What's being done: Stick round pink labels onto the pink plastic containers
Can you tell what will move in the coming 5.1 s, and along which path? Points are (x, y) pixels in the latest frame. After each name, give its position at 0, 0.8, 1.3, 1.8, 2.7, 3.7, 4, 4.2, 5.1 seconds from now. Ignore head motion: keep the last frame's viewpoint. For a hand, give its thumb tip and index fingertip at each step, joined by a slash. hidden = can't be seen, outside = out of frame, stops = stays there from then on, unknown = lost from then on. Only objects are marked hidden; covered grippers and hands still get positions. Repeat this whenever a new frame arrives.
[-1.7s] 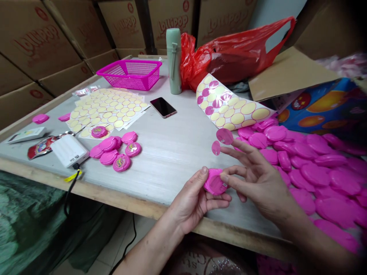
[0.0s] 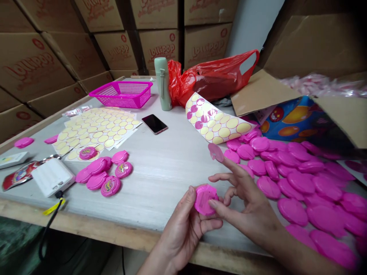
pink round plastic container: (206, 199) (210, 200) (215, 210) (220, 220) stops
pink round plastic container: (123, 170) (123, 170) (123, 170) (151, 172) (203, 196) (211, 201) stops
round pink label: (206, 201) (211, 199) (215, 209) (219, 220) stops
round pink label: (213, 154) hidden hidden (209, 154) (215, 190) (213, 207) stops
round pink label: (216, 152) (205, 150) (217, 146) (231, 141) (224, 143) (214, 153) (215, 153) (214, 153) (214, 156)
left hand: (194, 187)/(212, 188) (200, 191)/(211, 184) (230, 208)/(232, 197) (152, 185)/(143, 160) (191, 188)/(208, 188) (200, 190)/(216, 196) (200, 190)/(216, 197) (201, 190)/(216, 198) (201, 190)/(217, 191)
right hand: (213, 198)/(221, 159) (204, 206)/(210, 151) unknown

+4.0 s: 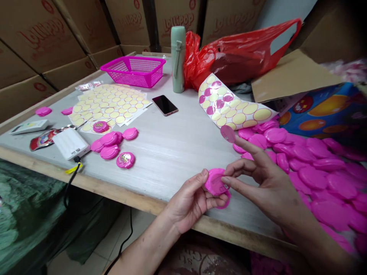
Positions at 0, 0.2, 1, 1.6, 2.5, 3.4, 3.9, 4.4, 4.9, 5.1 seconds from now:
pink round plastic container: (216, 182) (216, 182) (215, 181) (200, 168) (215, 178) (213, 178) (214, 177) (207, 169) (216, 177) (217, 178)
round pink label: (228, 134) (228, 134) (227, 137) (257, 156) (225, 137) (223, 135) (225, 135) (232, 144) (220, 140) (222, 138)
left hand: (207, 170)/(222, 178) (207, 170)/(221, 178) (208, 170)/(222, 173) (191, 162)/(204, 163) (205, 168)/(220, 171) (206, 169)/(218, 172) (208, 169)/(219, 170) (196, 162)/(208, 165) (209, 167)/(220, 172) (209, 166)/(221, 175)
right hand: (223, 177)/(232, 138) (223, 177)/(231, 138) (224, 177)/(231, 141) (230, 189)/(245, 156) (222, 174)/(230, 140) (220, 181)/(228, 141) (222, 175)/(229, 140) (226, 186)/(238, 150) (224, 178)/(224, 142) (224, 175)/(226, 141)

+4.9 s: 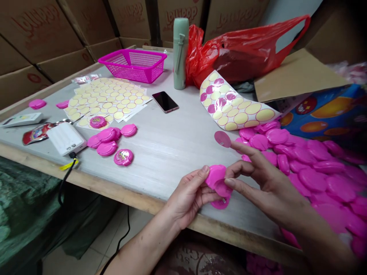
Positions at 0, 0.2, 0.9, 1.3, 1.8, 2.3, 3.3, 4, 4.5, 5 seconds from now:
pink round plastic container: (217, 177) (218, 178) (216, 177) (214, 178) (211, 178) (207, 178) (209, 184) (213, 181) (234, 176) (239, 177)
round pink label: (222, 187) (222, 183) (219, 180) (220, 179) (219, 177) (218, 177) (220, 181) (218, 181) (231, 183) hidden
round pink label: (223, 139) (224, 138) (226, 136) (227, 134) (230, 132) (231, 131) (223, 134) (221, 133) stops
left hand: (211, 167)/(221, 172) (211, 166)/(222, 176) (209, 166)/(219, 174) (209, 167)/(222, 171) (208, 167)/(219, 171) (207, 167)/(216, 168) (210, 172)/(223, 176) (212, 170)/(218, 173) (230, 178)/(223, 182) (134, 164)/(126, 146)
right hand: (226, 179)/(227, 142) (226, 176)/(229, 141) (226, 172)/(229, 141) (237, 165)/(232, 139) (235, 170)/(234, 138) (225, 175)/(236, 138) (222, 163)/(224, 140) (214, 201)/(223, 140) unknown

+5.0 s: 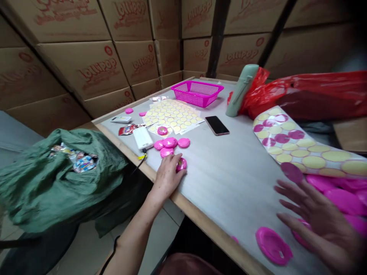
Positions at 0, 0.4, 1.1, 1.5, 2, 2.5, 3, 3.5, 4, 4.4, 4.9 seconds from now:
pink round plastic container: (181, 164) (275, 214) (281, 213) (289, 219) (267, 207) (269, 209) (272, 212) (271, 212) (271, 212) (279, 219) (281, 222)
round pink label: (292, 172) (293, 174) (303, 172) (316, 170) (302, 212) (295, 222) (303, 222) (300, 225) (297, 221) (290, 226) (290, 226)
left hand: (187, 172)/(185, 154) (296, 245)/(277, 188) (299, 225)/(265, 203) (294, 227)/(287, 204) (261, 197)/(276, 203) (262, 197)/(279, 203) (264, 198)/(280, 208) (263, 198)/(280, 206) (262, 198)/(283, 210) (268, 201)/(291, 219) (270, 203)/(294, 222)
right hand: (284, 213)/(297, 180) (288, 215)/(292, 179) (305, 218)/(303, 178) (319, 211)/(316, 179) (313, 222)/(306, 212) (305, 226)/(294, 213) (310, 224)/(308, 223) (303, 224)/(299, 216) (306, 225)/(300, 203) (296, 225)/(296, 209) (296, 222)/(297, 206)

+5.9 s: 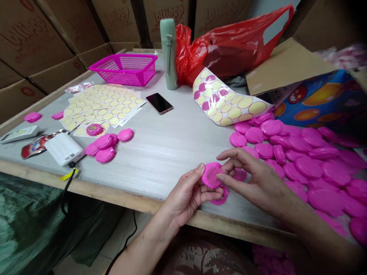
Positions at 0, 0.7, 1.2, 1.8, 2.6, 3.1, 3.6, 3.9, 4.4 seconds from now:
pink round plastic container: (220, 196) (220, 196) (220, 196) (220, 196) (186, 184) outside hidden hidden hidden
pink round plastic container: (240, 174) (240, 174) (240, 174) (240, 174) (214, 207) outside hidden hidden hidden
pink round plastic container: (212, 176) (212, 175) (216, 179) (214, 180) (216, 190) outside hidden hidden hidden
pink round plastic container: (125, 135) (125, 135) (125, 135) (125, 135) (125, 135) (125, 135) (125, 135) (125, 135) (182, 171)
pink round plastic container: (104, 141) (104, 141) (104, 141) (104, 141) (104, 141) (104, 141) (104, 141) (104, 141) (173, 177)
pink round plastic container: (106, 154) (106, 154) (106, 154) (106, 154) (106, 154) (106, 154) (106, 154) (105, 154) (110, 162)
round pink label: (214, 177) (213, 177) (216, 179) (214, 180) (216, 189) outside hidden hidden hidden
left hand: (203, 164)/(219, 172) (205, 166)/(217, 172) (207, 168)/(223, 175) (213, 169)/(219, 173) (197, 190)/(190, 176) outside (126, 189)/(138, 183) (114, 151)/(98, 135) (175, 189)/(173, 168)
right hand: (219, 173)/(218, 161) (218, 174)/(219, 159) (220, 158)/(218, 165) (203, 198)/(199, 159) (209, 200)/(203, 185) outside (293, 253)/(274, 214) (149, 139)/(144, 132) (187, 177)/(170, 166)

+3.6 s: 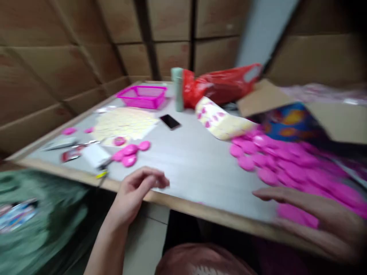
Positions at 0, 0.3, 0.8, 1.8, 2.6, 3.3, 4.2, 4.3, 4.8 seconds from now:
pink round plastic container: (144, 145) (144, 145) (191, 172) (217, 189) stops
pink round plastic container: (130, 150) (130, 150) (183, 178) hidden hidden hidden hidden hidden hidden
curled sheet of pink labels: (220, 121) (220, 121) (220, 121) (206, 151) (203, 173) (200, 173) (199, 159) (197, 163) (192, 163)
round pink label: hidden hidden hidden (221, 149) (211, 160) (212, 161) (226, 129) (219, 133) (207, 139)
left hand: (155, 175)/(159, 174) (134, 156)/(123, 143) (183, 188)/(181, 171) (199, 153)/(199, 140) (192, 155)/(200, 154) (194, 158)/(199, 155) (202, 153)/(202, 147) (202, 155)/(203, 150) (200, 154)/(201, 155)
right hand: (269, 213)/(256, 191) (163, 147)/(159, 141) (193, 176)/(180, 167) (223, 150)/(216, 139) (214, 161)/(211, 152) (214, 159)/(212, 155) (216, 161)/(227, 135) (212, 162)/(221, 136) (209, 162)/(207, 143)

